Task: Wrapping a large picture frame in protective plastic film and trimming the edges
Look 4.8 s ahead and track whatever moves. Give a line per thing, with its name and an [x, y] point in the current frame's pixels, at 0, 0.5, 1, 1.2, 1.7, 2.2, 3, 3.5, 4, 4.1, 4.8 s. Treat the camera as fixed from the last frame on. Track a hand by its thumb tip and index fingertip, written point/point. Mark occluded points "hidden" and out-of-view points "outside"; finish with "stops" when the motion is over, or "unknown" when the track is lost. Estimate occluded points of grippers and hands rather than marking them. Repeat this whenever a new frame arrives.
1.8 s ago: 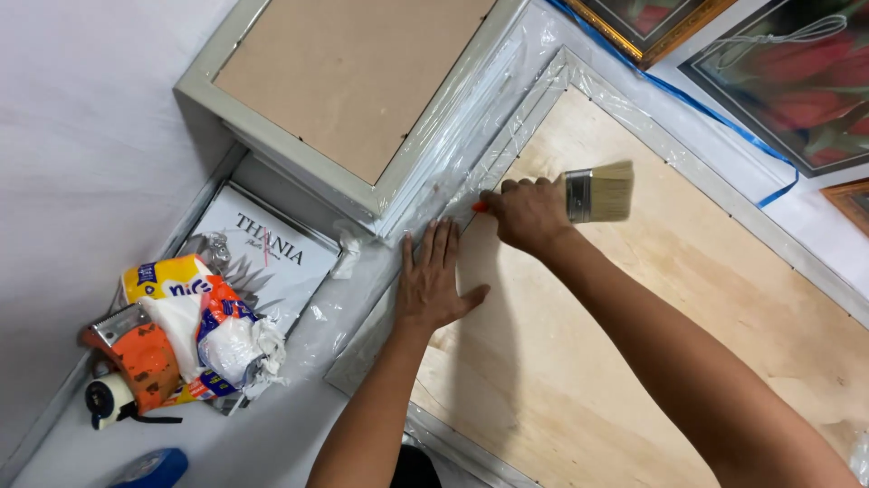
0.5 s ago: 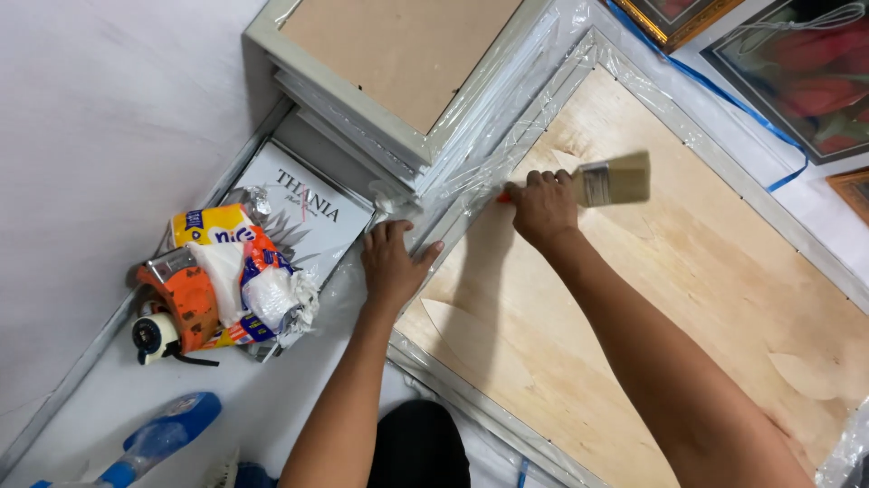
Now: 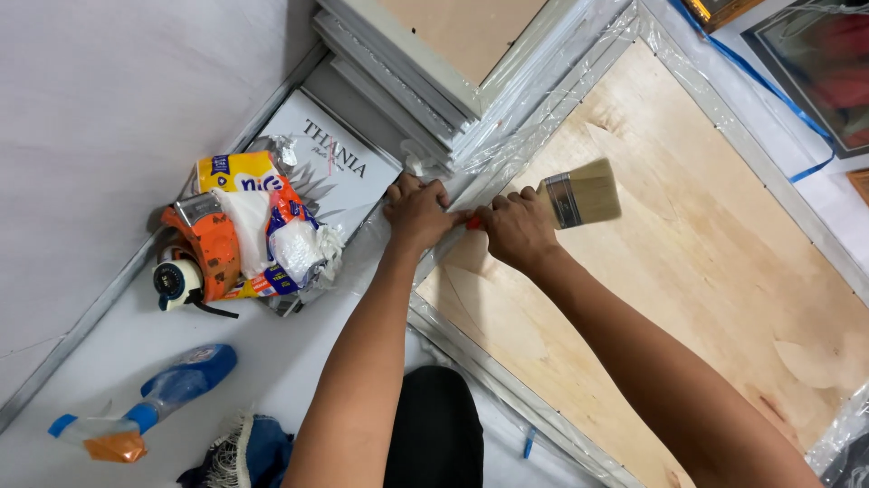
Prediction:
paintbrush with orange-tipped handle: [546, 203] [545, 240] [531, 288] [514, 289] [504, 281] [513, 332] [508, 354] [520, 329] [517, 337] [516, 333] [584, 398]
left hand: [467, 213]/[442, 205] [463, 215]/[443, 208] [423, 288]/[383, 234] [427, 288]/[389, 234] [425, 287]/[391, 236] [434, 321]/[389, 240] [435, 324]/[394, 234] [437, 323]/[397, 234] [441, 325]/[400, 235] [441, 325]/[399, 234] [510, 395]/[503, 352]
right hand: [485, 223]/[483, 219] [492, 246]/[485, 232] [465, 271]/[463, 254] [458, 290]/[448, 279] [459, 294]/[449, 283] [445, 307]/[447, 297] [445, 320]/[444, 308] [450, 321]/[451, 310] [450, 321]/[451, 311] [449, 318]/[450, 309] [526, 360]/[522, 344]

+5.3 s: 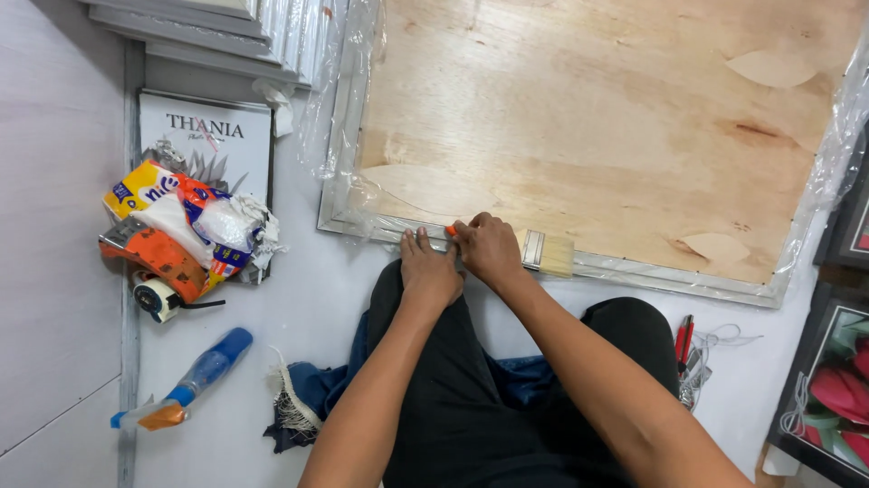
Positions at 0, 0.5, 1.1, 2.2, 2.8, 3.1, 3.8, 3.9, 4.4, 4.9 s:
paintbrush with orange-tipped handle: [520, 245] [518, 248] [624, 251] [707, 369] [734, 476] [709, 443] stops
red utility knife with dark blade: [684, 340] [684, 340] [684, 340] [684, 340] [684, 340] [725, 384] [774, 438] [778, 438] [804, 436] [784, 431]
left hand: [459, 271]/[452, 246] [451, 274]/[445, 249] [549, 299]/[541, 248] [601, 326]/[598, 278] [606, 325]/[594, 282] [592, 339]/[612, 290] [589, 303]/[590, 296] [586, 307]/[588, 298] [793, 411]/[778, 384] [821, 422]/[797, 415]
right hand: [456, 236]/[454, 225] [457, 231]/[458, 228] [573, 238]/[571, 232] [725, 322]/[722, 316] [760, 431]/[768, 422] [694, 394]/[705, 389] [732, 437]/[724, 426] [744, 434]/[730, 428] [827, 442]/[796, 469] [772, 447]/[773, 440]

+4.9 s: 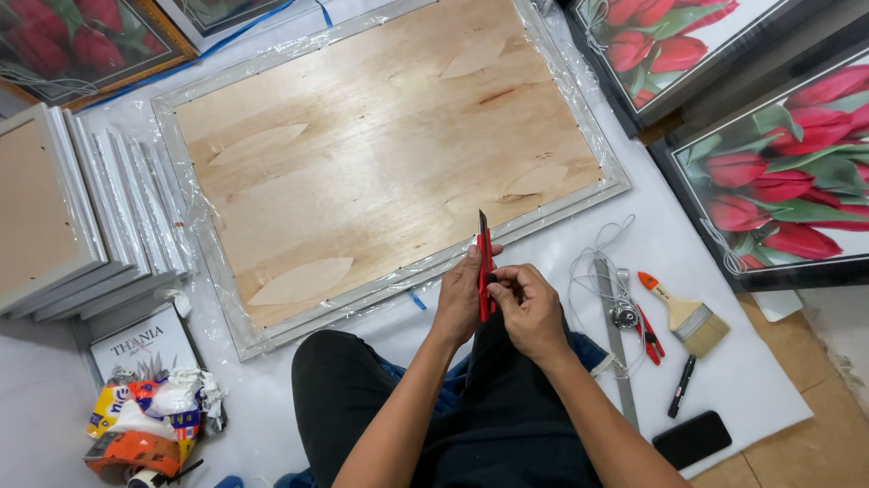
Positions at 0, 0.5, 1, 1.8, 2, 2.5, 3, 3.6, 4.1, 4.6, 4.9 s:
red utility knife with dark blade: [485, 268] [524, 281] [561, 284] [624, 266] [610, 246] [633, 258] [662, 317] [691, 320] [679, 269] [689, 273] [689, 273]
red utility knife with shiny blade: [648, 333] [648, 333] [648, 333] [648, 333] [648, 333] [648, 333] [648, 333] [660, 316] [605, 267] [629, 261] [631, 255]
tangled white string: [597, 264] [597, 264] [597, 264] [597, 264] [597, 264] [597, 264] [597, 264] [597, 264] [630, 220] [709, 169] [709, 169]
left hand: [476, 246]/[501, 250] [525, 274]/[527, 312] [559, 294]/[566, 287] [588, 226]/[579, 199] [579, 210]/[571, 203] [586, 181]/[588, 155] [579, 197]/[579, 174] [602, 192]/[597, 177] [623, 244]/[616, 249] [631, 228]/[619, 215] [647, 230]/[650, 246]
right hand: [486, 285]/[492, 279] [529, 262]/[534, 259] [562, 272]/[570, 270] [618, 263]/[614, 268] [602, 244]/[596, 250] [631, 253]/[626, 259] [645, 323]/[662, 325] [657, 312]/[668, 319] [659, 268]/[685, 272] [643, 255]/[637, 253] [653, 245]/[634, 268]

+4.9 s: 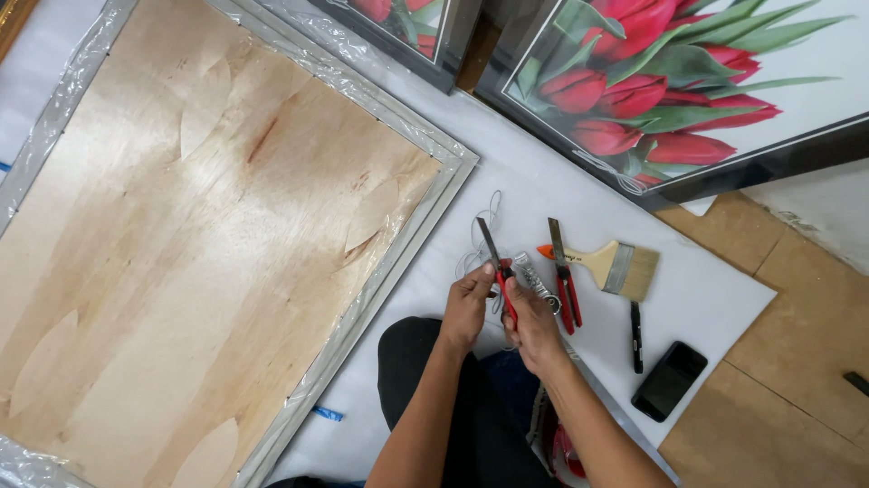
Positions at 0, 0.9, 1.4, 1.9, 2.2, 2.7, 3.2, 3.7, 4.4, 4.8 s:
red utility knife with shiny blade: [501, 272] [563, 247] [471, 239] [456, 216] [463, 222] [458, 214] [457, 225] [454, 211] [466, 206] [462, 180]
clear plastic film: [346, 312] [433, 181] [437, 171] [433, 170] [437, 171] [436, 169] [427, 180] stops
left hand: [494, 264]/[510, 271] [436, 182]/[413, 152] [433, 182]/[423, 157] [431, 160]/[430, 155] [431, 156]/[429, 153] [431, 154]/[430, 153] [421, 171]/[420, 167] [422, 172]/[424, 169] [427, 174]/[429, 174] [430, 172]/[432, 169]
right hand: [512, 271]/[506, 305] [547, 241]/[550, 242] [471, 232]/[467, 232] [458, 214]/[464, 206] [462, 218]/[465, 211] [459, 213]/[463, 204] [460, 222]/[462, 213] [458, 207]/[459, 199] [469, 200]/[467, 190] [469, 172]/[467, 165]

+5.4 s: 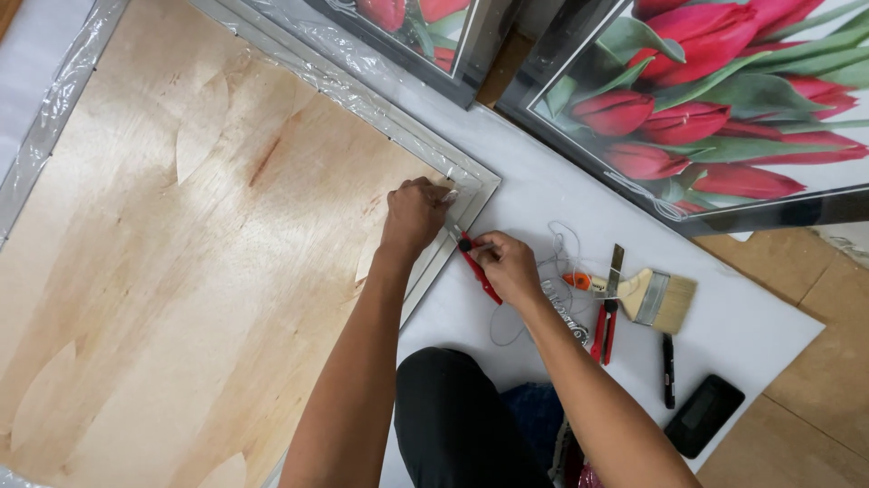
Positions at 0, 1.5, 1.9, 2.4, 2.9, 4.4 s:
red utility knife with shiny blade: [468, 253] [449, 286] [451, 289] [456, 282] [457, 287] [434, 300]
clear plastic film: [449, 195] [442, 220] [419, 245] [407, 250] [396, 250] [425, 252]
left hand: [446, 204]/[453, 196] [436, 225]/[437, 217] [425, 254]/[405, 234] [406, 265]/[404, 264] [399, 259]/[396, 263] [414, 259]/[412, 253]
right hand: [477, 252]/[474, 244] [454, 289]/[455, 281] [459, 295]/[461, 289] [461, 288]/[459, 285] [460, 290]/[458, 287] [436, 307]/[438, 299]

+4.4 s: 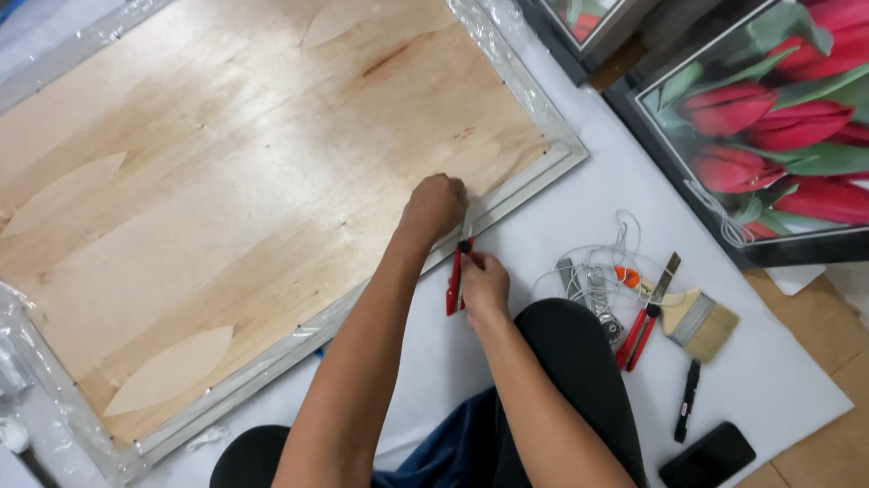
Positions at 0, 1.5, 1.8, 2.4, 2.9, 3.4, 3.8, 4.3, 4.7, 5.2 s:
red utility knife with shiny blade: [462, 255] [416, 271] [406, 287] [406, 295] [384, 321] [381, 328] [376, 320] [357, 342] [342, 364] [335, 398]
clear plastic film: [471, 203] [414, 219] [410, 224] [412, 231] [418, 236] [404, 232] [374, 250] [375, 252] [376, 248] [370, 259]
left hand: [459, 205]/[458, 200] [397, 238]/[398, 237] [398, 234]/[399, 236] [402, 245]/[401, 238] [407, 245]/[405, 239] [398, 250]/[393, 234] [358, 276]/[355, 272] [366, 273]/[368, 267] [369, 272]/[370, 264] [364, 284]/[360, 265]
right hand: [463, 259]/[464, 258] [417, 278]/[419, 279] [407, 288]/[411, 289] [410, 299]/[412, 299] [387, 317]/[394, 315] [382, 332]/[389, 327] [376, 323]/[384, 322] [357, 344]/[367, 340] [343, 363]/[352, 358] [332, 387]/[340, 381]

